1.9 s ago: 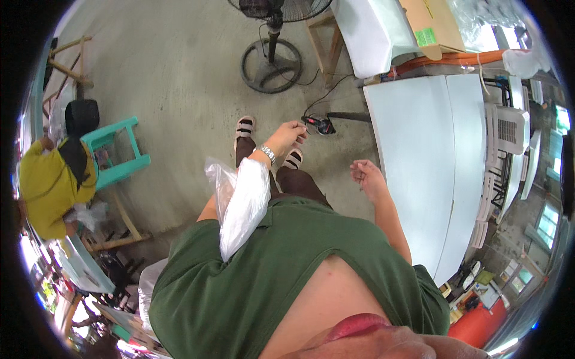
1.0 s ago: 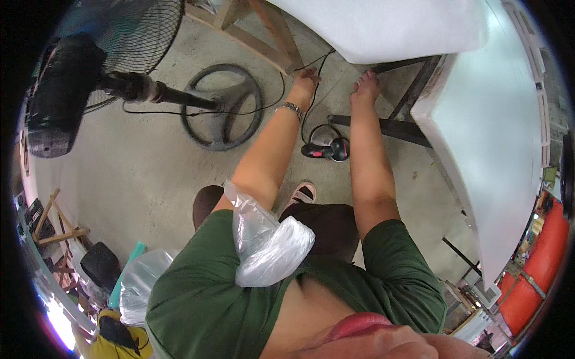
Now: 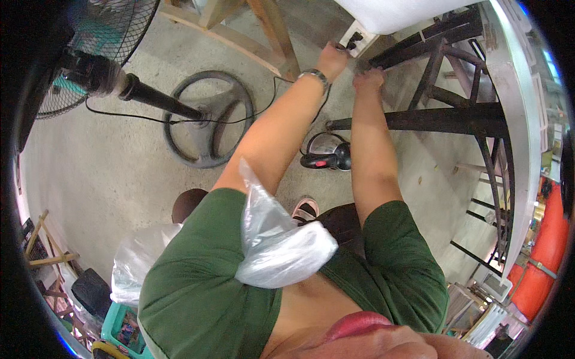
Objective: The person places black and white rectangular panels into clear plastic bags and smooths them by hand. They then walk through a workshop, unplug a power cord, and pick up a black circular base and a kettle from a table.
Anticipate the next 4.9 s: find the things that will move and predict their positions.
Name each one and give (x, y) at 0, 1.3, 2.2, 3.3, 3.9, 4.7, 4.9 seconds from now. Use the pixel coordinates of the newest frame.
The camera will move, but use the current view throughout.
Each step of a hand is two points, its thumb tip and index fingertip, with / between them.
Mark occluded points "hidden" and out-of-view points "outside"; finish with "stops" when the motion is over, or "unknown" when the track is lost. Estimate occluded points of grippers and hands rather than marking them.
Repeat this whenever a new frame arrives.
steel and black electric kettle: (331, 153) (331, 153) (331, 153) (334, 156) (358, 174) (466, 299) (512, 304)
black circular kettle base with power cord: hidden hidden hidden (315, 146) (326, 153) (328, 230) (182, 301)
clear plastic bag: (280, 246) (265, 245) (207, 240) (168, 237) (174, 221) hidden hidden
left hand: (352, 53)/(345, 54) (351, 38)/(342, 33) (278, 92)/(275, 95) (271, 153)/(270, 158) (276, 165)/(276, 170) (280, 341)/(282, 347) outside
right hand: (376, 62)/(363, 61) (375, 51)/(364, 44) (365, 55)/(366, 56) (303, 165)/(311, 162) (321, 188)/(332, 184) (422, 321)/(433, 316) (471, 337)/(481, 330)

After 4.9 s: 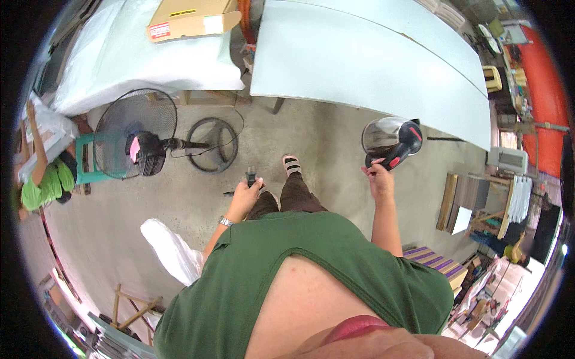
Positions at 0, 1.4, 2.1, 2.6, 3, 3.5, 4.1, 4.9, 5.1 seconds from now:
steel and black electric kettle: (392, 139) (388, 50) hidden hidden hidden hidden hidden hidden hidden
black circular kettle base with power cord: (231, 193) (226, 250) (125, 260) (108, 248) (102, 245) (76, 248) (70, 265) (78, 311) (86, 321)
clear plastic bag: (172, 251) (236, 330) (142, 352) (139, 344) (121, 332) (102, 326) (94, 325) (103, 338) (108, 345)
left hand: (259, 178)/(260, 186) (182, 281)/(188, 269) (97, 314)/(93, 302) (112, 323)/(109, 318) (84, 290)/(85, 285) (81, 301)/(80, 299) (74, 304)/(73, 303) (101, 336)/(100, 335) (106, 344)/(105, 343)
right hand: (372, 168)/(378, 162) (351, 82)/(352, 79) (132, 264)/(121, 253) (105, 244)/(108, 240) (98, 230)/(102, 226) (75, 243)/(76, 239) (68, 256)/(68, 254) (81, 306)/(81, 306) (84, 316)/(84, 315)

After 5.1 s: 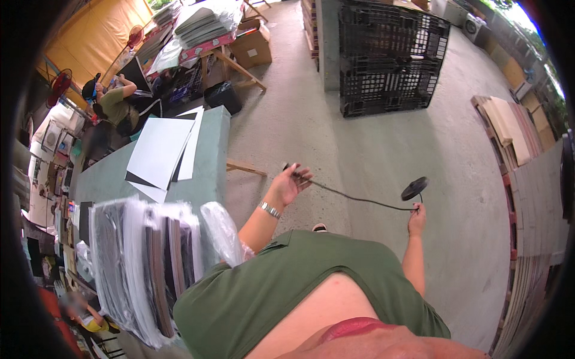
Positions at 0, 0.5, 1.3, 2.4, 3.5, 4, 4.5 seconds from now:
black circular kettle base with power cord: (414, 188) (324, 75) (267, 7) outside outside outside outside
clear plastic bag: (223, 233) (217, 132) (212, 38) outside outside outside outside
left hand: (292, 167)/(299, 167) (276, 76)/(281, 79) (263, 20)/(265, 22) outside outside outside outside
right hand: (415, 206)/(415, 205) (337, 114)/(341, 118) (273, 19)/(274, 21) outside outside outside outside

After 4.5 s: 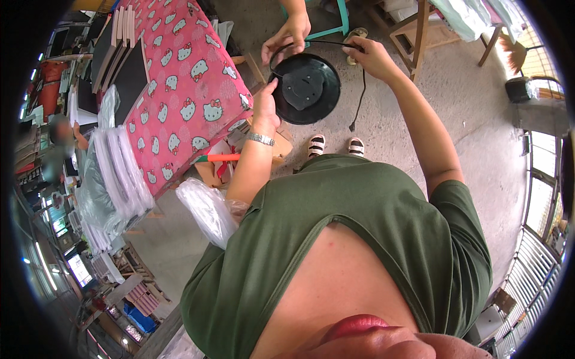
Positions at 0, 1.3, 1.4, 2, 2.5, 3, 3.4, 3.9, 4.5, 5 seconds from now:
clear plastic bag: (208, 212) (299, 164) (300, 171) (242, 238) (194, 272) (167, 259) (161, 268) (142, 266) (139, 277) (137, 280)
left hand: (274, 79)/(283, 77) (234, 121)/(293, 123) (271, 180)/(299, 157) (216, 249)/(212, 241) (175, 272)/(171, 269) (189, 282)/(189, 281) (174, 289)/(172, 288) (153, 287)/(152, 284) (158, 301)/(157, 300) (150, 298)/(150, 297)
right hand: (347, 50)/(350, 47) (344, 83)/(338, 84) (331, 91)/(329, 90) (246, 188)/(249, 192) (186, 249)/(186, 247) (138, 245)/(138, 246) (137, 246)/(137, 247) (118, 235)/(121, 237) (119, 262)/(120, 262) (118, 261)/(118, 261)

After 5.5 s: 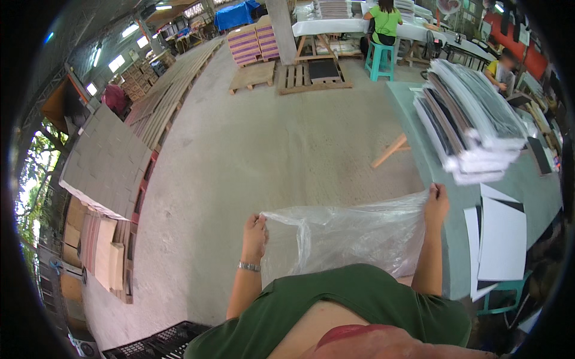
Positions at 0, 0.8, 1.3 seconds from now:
clear plastic bag: (343, 239) (309, 91) (342, 56)
left hand: (265, 217)/(267, 220) (279, 97)/(277, 99) (334, 56)/(334, 59)
right hand: (432, 188)/(435, 185) (316, 68)/(319, 71) (338, 43)/(339, 45)

